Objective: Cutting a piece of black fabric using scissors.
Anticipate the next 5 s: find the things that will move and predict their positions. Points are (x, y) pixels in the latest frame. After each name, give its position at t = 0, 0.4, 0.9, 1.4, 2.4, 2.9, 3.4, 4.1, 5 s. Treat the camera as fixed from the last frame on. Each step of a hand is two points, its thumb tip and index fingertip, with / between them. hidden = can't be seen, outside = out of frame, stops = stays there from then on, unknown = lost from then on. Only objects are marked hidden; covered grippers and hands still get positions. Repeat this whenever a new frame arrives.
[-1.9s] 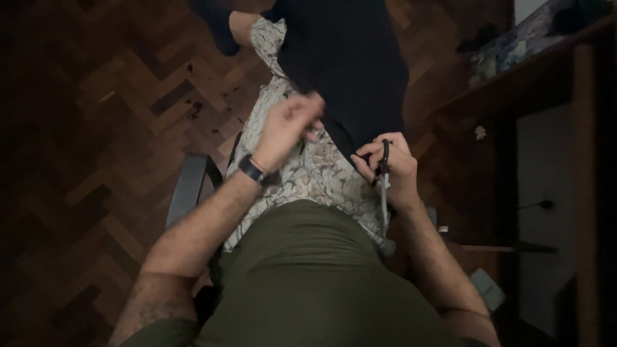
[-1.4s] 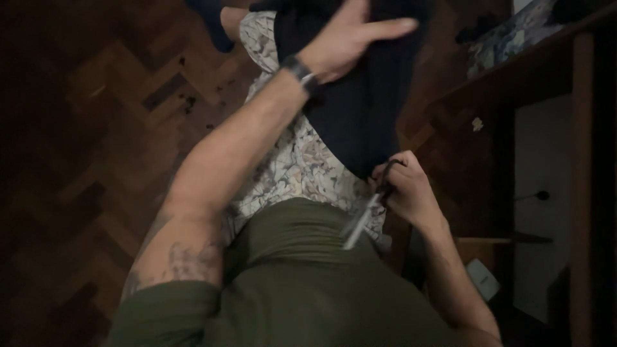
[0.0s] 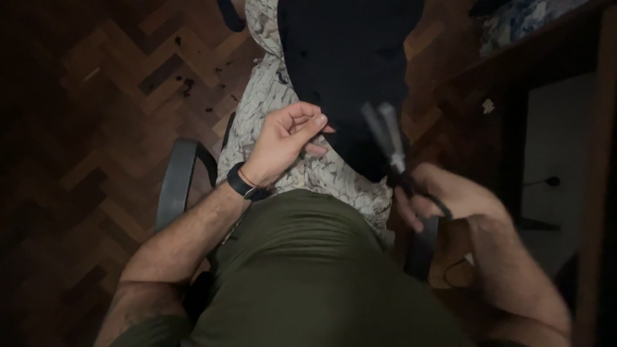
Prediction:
black fabric piece: (347, 63) (341, 65) (342, 57) (357, 47) (372, 51) (351, 54) (357, 72) (361, 78) (360, 80)
black-handled scissors: (397, 161) (403, 166) (472, 131) (451, 95) (350, 154) (372, 145) (357, 172) (339, 168) (330, 164)
left hand: (319, 119)/(326, 115) (319, 109)/(325, 103) (326, 105)/(326, 98) (349, 142)/(351, 139) outside (321, 108)/(315, 122) (306, 127)/(310, 93) (316, 135)/(305, 91) (317, 137)/(307, 93)
right hand: (413, 206)/(416, 219) (408, 212)/(419, 218) (392, 149)/(420, 154) (377, 132)/(407, 130) (370, 193)/(372, 206) (435, 161)/(390, 196) (392, 205)/(389, 221) (346, 198)/(363, 226) (329, 197)/(349, 224)

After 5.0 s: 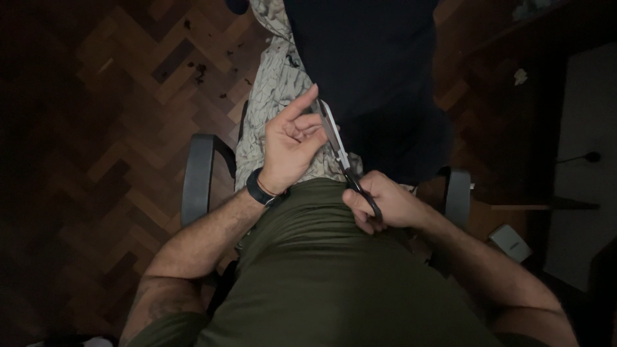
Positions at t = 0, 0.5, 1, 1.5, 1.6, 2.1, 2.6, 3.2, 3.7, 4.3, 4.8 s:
black fabric piece: (371, 67) (373, 67) (373, 67) (377, 59) (374, 58) stops
black-handled scissors: (343, 159) (343, 159) (346, 155) (385, 169) (389, 168) (365, 161) (359, 157) (354, 150) stops
left hand: (328, 132)/(315, 86) (330, 131)/(315, 85) (334, 133)/(312, 80) (325, 117)/(336, 102) (329, 111)/(336, 97) (322, 106)/(328, 100) (335, 97)/(334, 93) (321, 91)/(326, 89) stops
right hand: (344, 193)/(365, 221) (340, 194)/(366, 220) (349, 188)/(366, 217) (407, 209)/(407, 227) (413, 208)/(411, 224) (371, 196)/(387, 223) (362, 186)/(379, 218) (354, 188)/(375, 213) (350, 189)/(374, 213) (349, 190)/(373, 211) (351, 185)/(374, 210)

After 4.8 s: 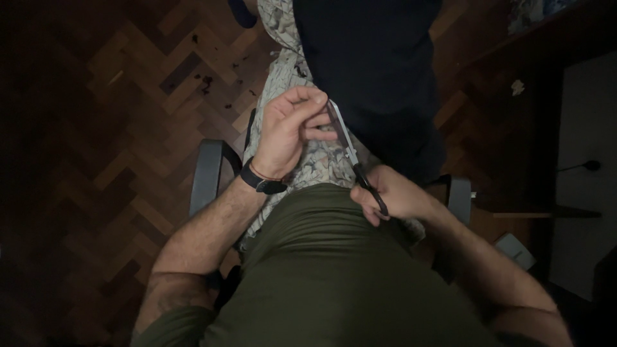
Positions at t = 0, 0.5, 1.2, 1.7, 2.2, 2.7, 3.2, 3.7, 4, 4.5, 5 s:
black-handled scissors: (352, 155) (367, 171) (347, 157) (340, 140) (338, 136) (336, 137) (338, 136) (338, 136) (336, 133) stops
left hand: (316, 98)/(324, 95) (322, 109)/(329, 105) (311, 106)/(313, 106) (320, 119)/(321, 120) (323, 125)/(324, 124) (321, 125)/(322, 125) (322, 117)/(318, 104) (321, 109)/(321, 107) (321, 116)/(321, 116) stops
right hand: (350, 190)/(373, 215) (373, 206)/(396, 230) (351, 191)/(370, 219) (340, 174)/(358, 210) (338, 170)/(354, 207) (334, 170)/(354, 206) (335, 169)/(358, 204) (327, 172)/(351, 201) (333, 167)/(351, 201) (331, 161)/(345, 195) (329, 165)/(351, 197)

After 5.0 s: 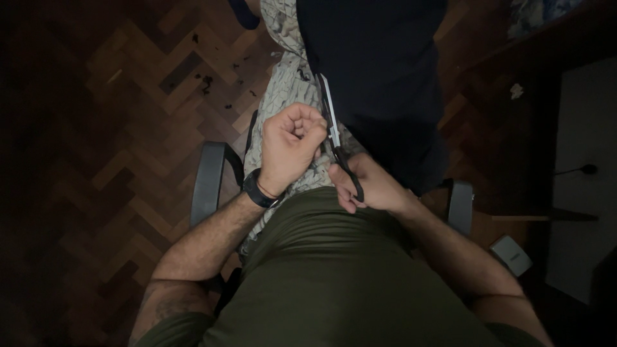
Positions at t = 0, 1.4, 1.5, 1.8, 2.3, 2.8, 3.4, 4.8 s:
black fabric piece: (374, 66) (374, 68) (373, 68) (374, 67) (382, 63) (382, 62) (382, 66) (361, 62)
black-handled scissors: (335, 135) (330, 125) (331, 124) (330, 123) (350, 153) (349, 144) (340, 122) (502, 16)
left hand: (324, 122)/(323, 124) (318, 131)/(317, 133) (318, 130)/(317, 132) (316, 131)/(315, 133) (265, 83)/(254, 72) (313, 20)/(314, 41) (297, 11)/(317, 12) outside
right hand: (331, 168)/(352, 201) (336, 154)/(340, 191) (335, 154)/(342, 190) (331, 154)/(341, 189) (351, 189)/(367, 219) (348, 178)/(358, 211) (334, 160)/(348, 190) (394, 58)/(422, 48)

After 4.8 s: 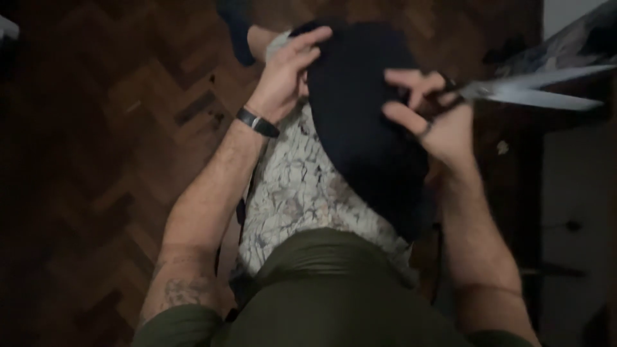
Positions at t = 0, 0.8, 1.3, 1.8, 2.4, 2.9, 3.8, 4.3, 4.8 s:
black fabric piece: (362, 116) (361, 139) (362, 124) (388, 101) (387, 99) (369, 104) (395, 106) (368, 101) (363, 108)
black-handled scissors: (474, 91) (505, 38) (528, 16) (543, 94) (555, 151) (445, 211) hidden hidden hidden
left hand: (313, 49)/(329, 33) (295, 56)/(292, 58) (305, 47)/(292, 55) (329, 50)/(345, 66) outside/(301, 18) outside (370, 66)/(365, 67) (352, 150)/(349, 159) (338, 81)/(342, 100)
right hand: (391, 115)/(414, 109) (387, 49)/(421, 50) (411, 27)/(452, 34) (498, 55)/(505, 60) (471, 156)/(469, 158) (403, 203)/(407, 191) unknown

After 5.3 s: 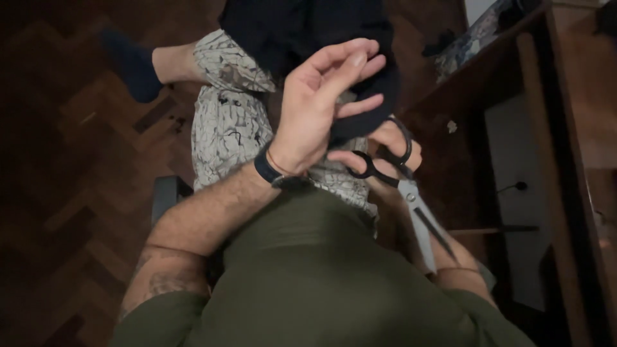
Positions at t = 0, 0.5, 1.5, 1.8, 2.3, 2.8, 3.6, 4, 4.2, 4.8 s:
black fabric piece: (318, 34) (324, 39) (320, 80) (325, 84) (312, 86) (321, 75) (334, 77) (332, 93) stops
black-handled scissors: (410, 193) (441, 157) (459, 136) (438, 129) (465, 163) (358, 148) (388, 149) (448, 157) (441, 157) (475, 171)
left hand: (353, 61)/(366, 52) (347, 112)/(353, 94) (278, 131)/(288, 133) (331, 181)/(305, 161) (244, 131)/(255, 128) (279, 169)/(288, 166) (320, 165)/(299, 141) (233, 131)/(228, 142) (259, 152)/(249, 151) (275, 117)/(267, 135)
right hand: (331, 166)/(352, 139) (353, 143)/(361, 133) (404, 138)/(407, 130) (377, 152)/(379, 145) (411, 163)/(413, 164) (305, 164)/(320, 136) (324, 145)/(330, 138) (376, 136)/(384, 133) (380, 141)/(387, 138) (403, 156)/(409, 153)

